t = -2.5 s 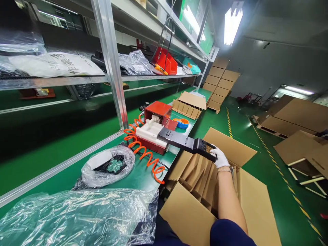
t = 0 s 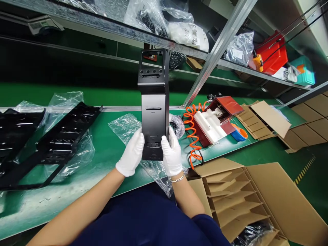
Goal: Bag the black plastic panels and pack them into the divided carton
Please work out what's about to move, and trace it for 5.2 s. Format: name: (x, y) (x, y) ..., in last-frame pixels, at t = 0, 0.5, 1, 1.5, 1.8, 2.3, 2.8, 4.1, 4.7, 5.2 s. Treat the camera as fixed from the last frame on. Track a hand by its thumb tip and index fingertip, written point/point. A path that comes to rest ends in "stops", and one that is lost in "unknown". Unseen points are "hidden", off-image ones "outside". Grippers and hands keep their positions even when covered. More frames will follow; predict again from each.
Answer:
black plastic panel: (154, 106) (134, 112) (145, 122) (149, 128) (149, 128) (127, 111) (170, 142) (166, 155) (181, 148) (182, 156)
clear plastic bag: (131, 133) (131, 133) (131, 133) (131, 133) (131, 133) (131, 133) (131, 133) (131, 133) (123, 127) (120, 123)
right hand: (163, 137)/(168, 126) (140, 172)/(142, 140) (145, 150)/(150, 147) (151, 141)/(159, 150) (150, 142)/(155, 150) (187, 133)/(169, 142) (202, 142)/(208, 129) (213, 159)/(210, 154) (224, 164)/(222, 159) (229, 173)/(226, 166)

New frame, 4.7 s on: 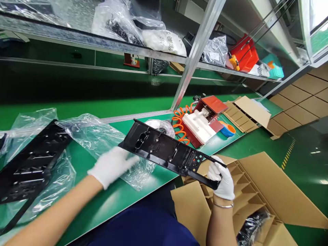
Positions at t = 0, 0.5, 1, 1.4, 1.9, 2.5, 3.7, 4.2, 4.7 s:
black plastic panel: (172, 154) (173, 162) (184, 173) (201, 178) (184, 181) (175, 181) (134, 150) (133, 149) (124, 159)
clear plastic bag: (105, 142) (98, 138) (102, 139) (104, 141) (101, 140) (103, 144) (128, 146) (133, 148) (123, 160)
left hand: (133, 154)/(129, 151) (130, 159)/(131, 162) unknown
right hand: (215, 163)/(213, 158) (221, 172)/(217, 166) (223, 179)/(219, 173) (246, 192)/(241, 183) (223, 185)/(219, 179) (207, 180)/(204, 175) (149, 165)/(151, 158) (161, 156)/(160, 153) (136, 169)/(137, 161)

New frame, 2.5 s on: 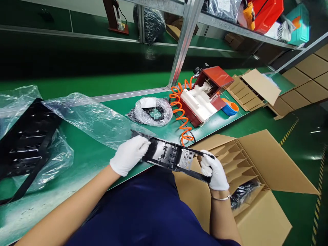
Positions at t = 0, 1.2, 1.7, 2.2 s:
black plastic panel: (172, 156) (130, 129) (128, 128) (118, 137)
clear plastic bag: (92, 122) (122, 124) (130, 128) (119, 139)
left hand: (147, 144)/(145, 149) (153, 154)/(153, 159) (149, 172)/(149, 175) (156, 180)/(144, 188)
right hand: (204, 155)/(201, 152) (146, 142)/(148, 136) (158, 134)/(158, 132) (132, 147)/(134, 140)

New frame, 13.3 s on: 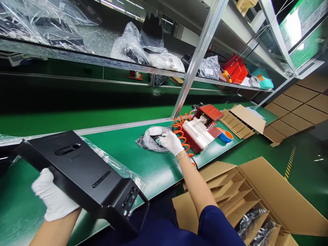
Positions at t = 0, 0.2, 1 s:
black plastic panel: hidden (93, 178) (127, 179)

